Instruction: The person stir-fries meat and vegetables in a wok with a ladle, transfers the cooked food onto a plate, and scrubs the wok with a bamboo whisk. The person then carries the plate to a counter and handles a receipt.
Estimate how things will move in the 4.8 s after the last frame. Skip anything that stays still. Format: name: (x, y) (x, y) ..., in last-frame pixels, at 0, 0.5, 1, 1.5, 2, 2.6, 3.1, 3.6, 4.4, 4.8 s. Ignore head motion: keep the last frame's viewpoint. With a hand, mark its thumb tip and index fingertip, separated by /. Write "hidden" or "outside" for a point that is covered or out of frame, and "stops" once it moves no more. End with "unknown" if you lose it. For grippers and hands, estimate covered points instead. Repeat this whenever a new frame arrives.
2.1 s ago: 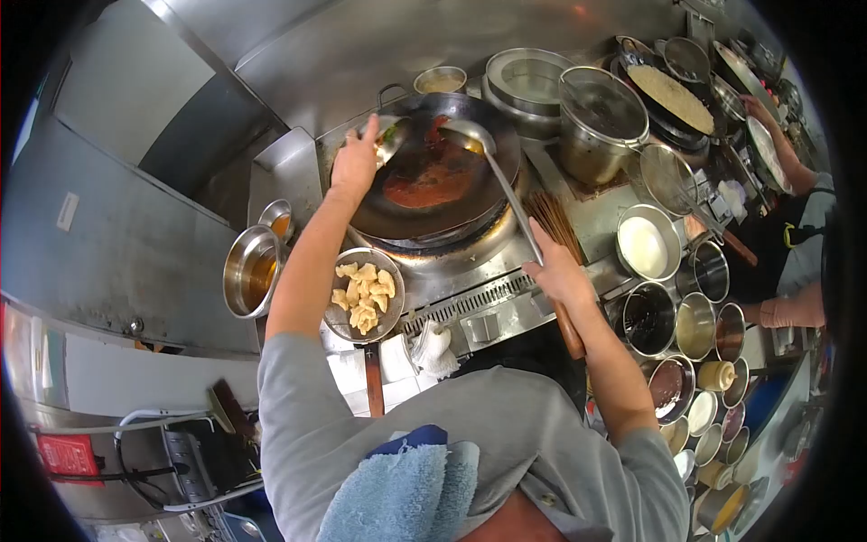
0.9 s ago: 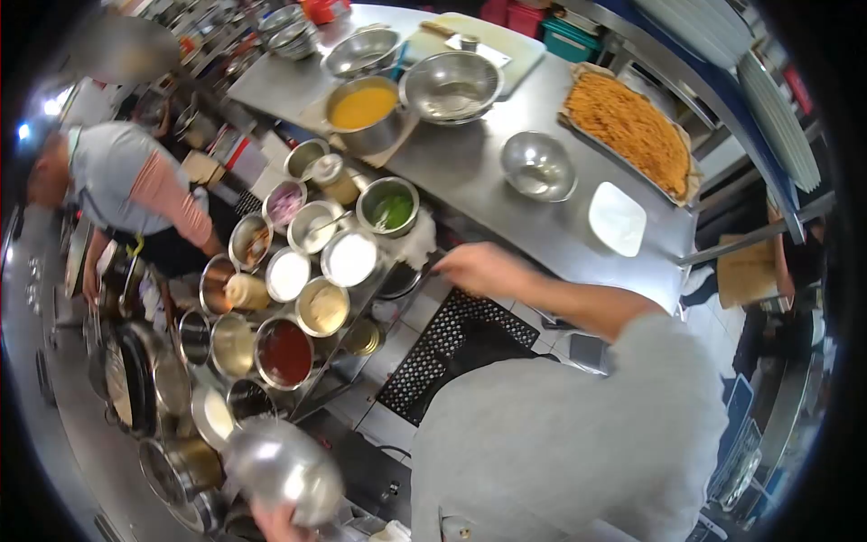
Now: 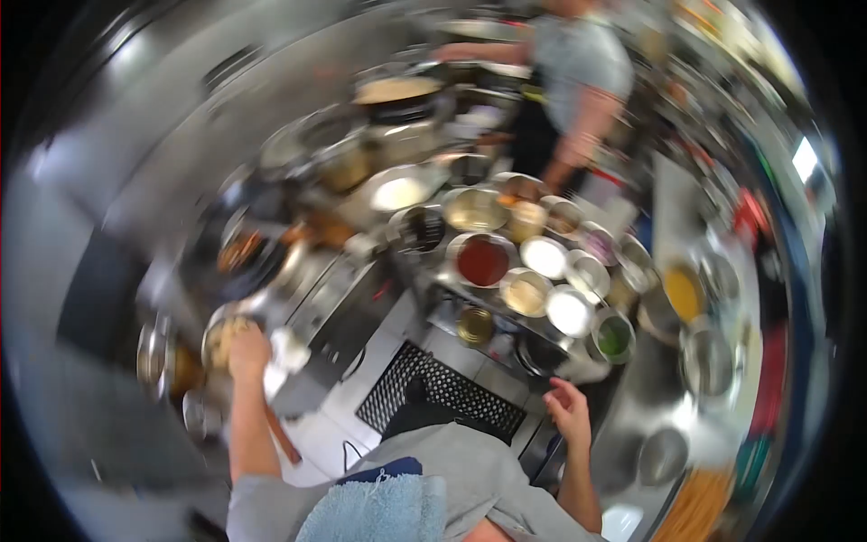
long steel ladle with wooden handle: hidden (244, 238) (239, 227) (251, 218) (242, 224) (235, 171) (285, 165) (325, 199) (430, 199) (425, 201)
mesh strainer with wooden handle: (233, 341) (236, 348) (194, 303) (158, 238) (229, 360) (242, 358) (230, 346) stops
left hand: (258, 336)/(254, 333) (264, 409)/(272, 408) (212, 381)/(213, 381) (196, 311)/(188, 311) (267, 414)/(267, 419) (266, 402)/(254, 404) (243, 343)/(235, 334) (315, 299)/(314, 285) (386, 209)/(382, 210) (384, 210)/(380, 211)
right hand: (548, 398)/(550, 382) (274, 234)/(262, 219) (257, 241)/(258, 240) (267, 233)/(267, 231) (275, 245)/(269, 234) (234, 179)/(240, 180) (290, 183)/(293, 173) (336, 228)/(339, 211) (443, 215)/(442, 203) (440, 219)/(439, 206)

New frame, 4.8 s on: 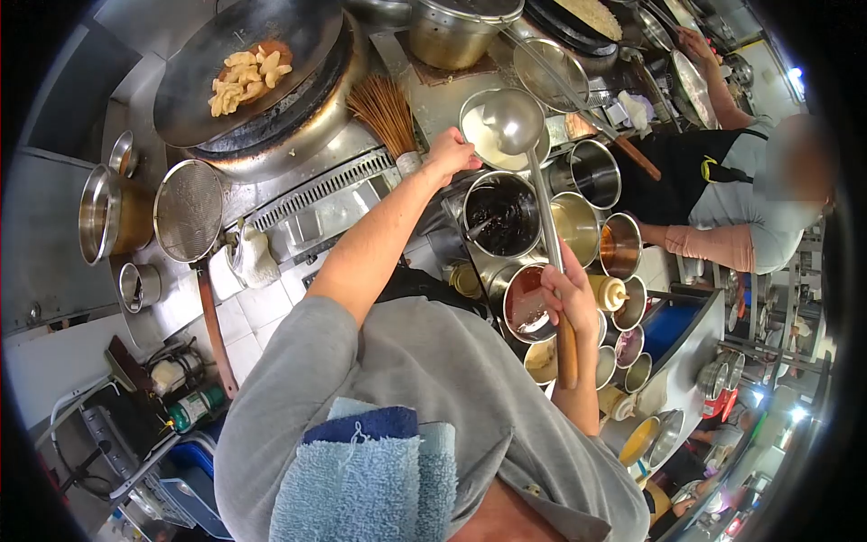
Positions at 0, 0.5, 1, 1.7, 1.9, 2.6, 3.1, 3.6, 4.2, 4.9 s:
black wok: (247, 70) (247, 70) (247, 70) (247, 70) (247, 70) (258, 51) (247, 68) (243, 93) (248, 70) (250, 66)
long steel ladle with wooden handle: (545, 217) (543, 219) (548, 232) (303, 88) (273, 81) (277, 107) (286, 118) (262, 104) (269, 100) (269, 131)
white cloth: (253, 257) (253, 257) (253, 257) (251, 247) (244, 257) (223, 147) (217, 145) (244, 185) (223, 143) (233, 150)
left hand: (475, 147)/(468, 144) (474, 147)/(468, 144) (471, 146)/(467, 143) (263, 254)/(237, 253) (238, 247)/(243, 239) (231, 115)/(246, 108) (202, 130)/(212, 124) (223, 172)/(236, 165) (207, 133)/(219, 125) (219, 138)/(226, 134)
right hand: (547, 271)/(553, 234) (550, 269)/(553, 234) (566, 276)/(559, 249) (325, 113)/(319, 90) (274, 121)/(283, 82) (296, 155)/(286, 127) (327, 158)/(292, 111) (299, 142)/(274, 91) (303, 131)/(303, 121) (308, 168)/(308, 159)

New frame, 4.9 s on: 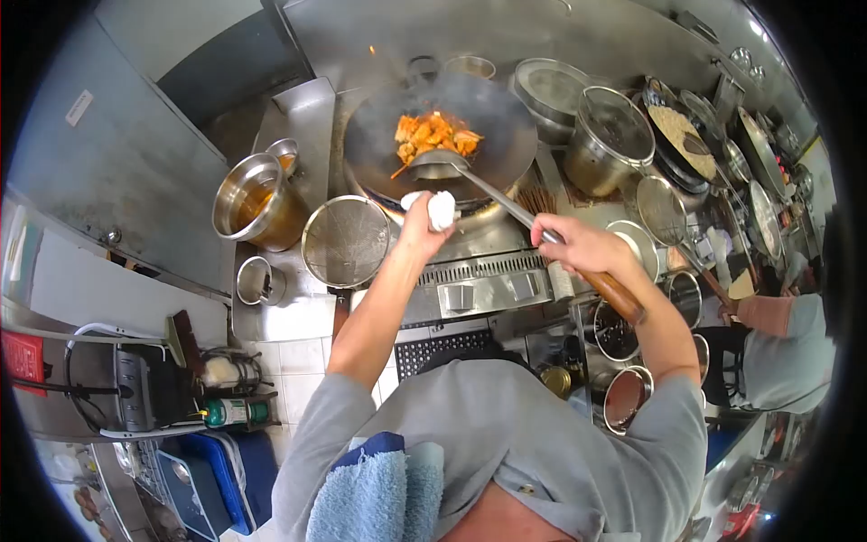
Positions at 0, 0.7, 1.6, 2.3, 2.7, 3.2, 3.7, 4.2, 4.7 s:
long steel ladle with wooden handle: (518, 214) (522, 212) (521, 216) (512, 229) (269, 198) (294, 198) (478, 160) (499, 190) (519, 208)
white cloth: (436, 209) (433, 238) (435, 228) (414, 204) (417, 194) (409, 199) (423, 192) (441, 209) (437, 203)
left hand: (428, 193)/(433, 193) (419, 219)/(431, 219) (422, 210)/(433, 211) (408, 186)/(418, 188) (438, 214)/(429, 189) (428, 200)/(433, 191) (427, 174)/(433, 175) (433, 195)/(442, 195) (430, 187)/(437, 189)
right hand: (542, 252)/(541, 246) (540, 247)/(540, 240) (547, 263)/(548, 256) (516, 297)/(514, 296) (291, 223)/(292, 224) (312, 237)/(308, 239) (498, 213)/(496, 214) (520, 225)/(517, 226) (539, 244)/(535, 243)

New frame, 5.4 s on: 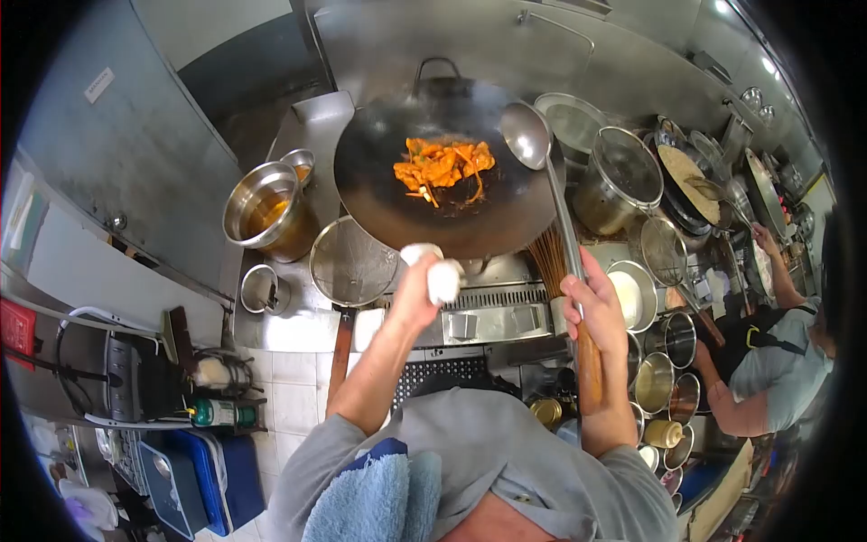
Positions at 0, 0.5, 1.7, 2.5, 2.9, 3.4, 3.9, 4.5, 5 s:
black wok: (447, 168) (468, 199) (507, 416) outside outside outside outside outside outside
long steel ladle with wooden handle: (565, 233) (502, 260) outside outside outside outside outside outside outside
white cloth: (439, 276) (434, 290) (352, 413) outside (332, 537) (303, 526) (305, 515) (329, 503) (341, 497)
left hand: (435, 257)/(441, 253) (433, 270)/(437, 271) (362, 418)/(378, 412) outside outside (315, 534)/(325, 531) (316, 522)/(327, 520) (338, 511)/(346, 511) (349, 506)/(355, 508)
right hand: (569, 279)/(574, 245) (522, 258)/(516, 265) outside outside outside outside outside outside outside

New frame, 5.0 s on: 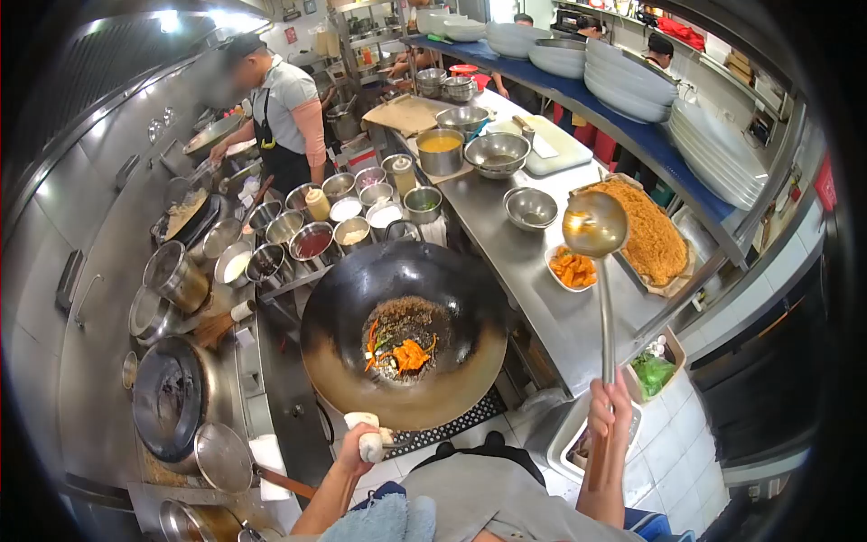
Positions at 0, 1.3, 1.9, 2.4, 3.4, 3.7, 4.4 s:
black wok: (405, 336) (412, 375) (461, 341) (447, 350) (401, 383) (407, 385) (387, 388)
long steel ladle with wooden handle: (606, 325) (503, 416) (620, 331) (618, 324) (453, 412) (462, 430) (497, 366)
white cloth: (368, 438) (418, 472) (426, 453) (420, 464) (413, 462) (412, 455) (398, 484)
left hand: (373, 427)/(381, 423) (412, 459)/(419, 455) (430, 444)/(437, 436) (424, 455)/(430, 444) (409, 449)/(413, 446) (405, 439)/(410, 441) (395, 472)/(401, 465)
right hand: (612, 384)/(611, 354) (544, 432)/(519, 422) (620, 363)/(625, 337) (617, 361)/(628, 332) (487, 431)/(470, 408) (497, 446)/(475, 436) (521, 395)/(508, 364)

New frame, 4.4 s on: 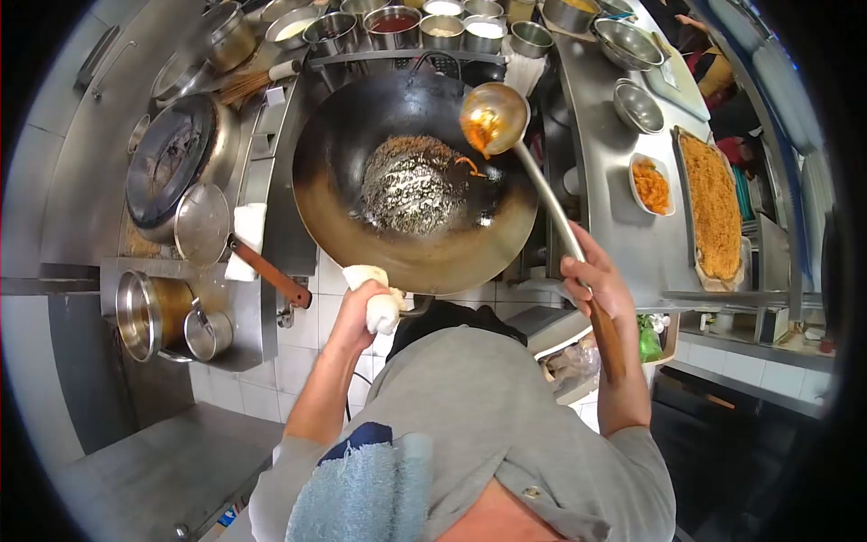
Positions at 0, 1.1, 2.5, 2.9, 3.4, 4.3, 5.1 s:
black wok: (416, 183) (405, 198) (433, 193) (500, 154) (590, 117) (609, 121) (332, 133)
long steel ladle with wooden handle: (555, 217) (537, 249) (471, 267) (646, 256) (663, 270) (674, 269) (688, 246)
white cloth: (377, 301) (381, 313) (408, 278) (409, 262) (514, 207) (540, 208) (295, 259)
left hand: (380, 286)/(390, 280) (385, 297)/(389, 290) (407, 253)/(413, 257) (420, 245)/(432, 241) (523, 186)/(532, 191) (548, 190)/(555, 194) (281, 235)/(296, 233)
right hand: (567, 264)/(565, 224) (551, 295)/(548, 258) (537, 314)/(506, 288) (654, 333)/(651, 290) (643, 317)/(668, 293) (646, 320)/(671, 298) (691, 302)/(680, 271)

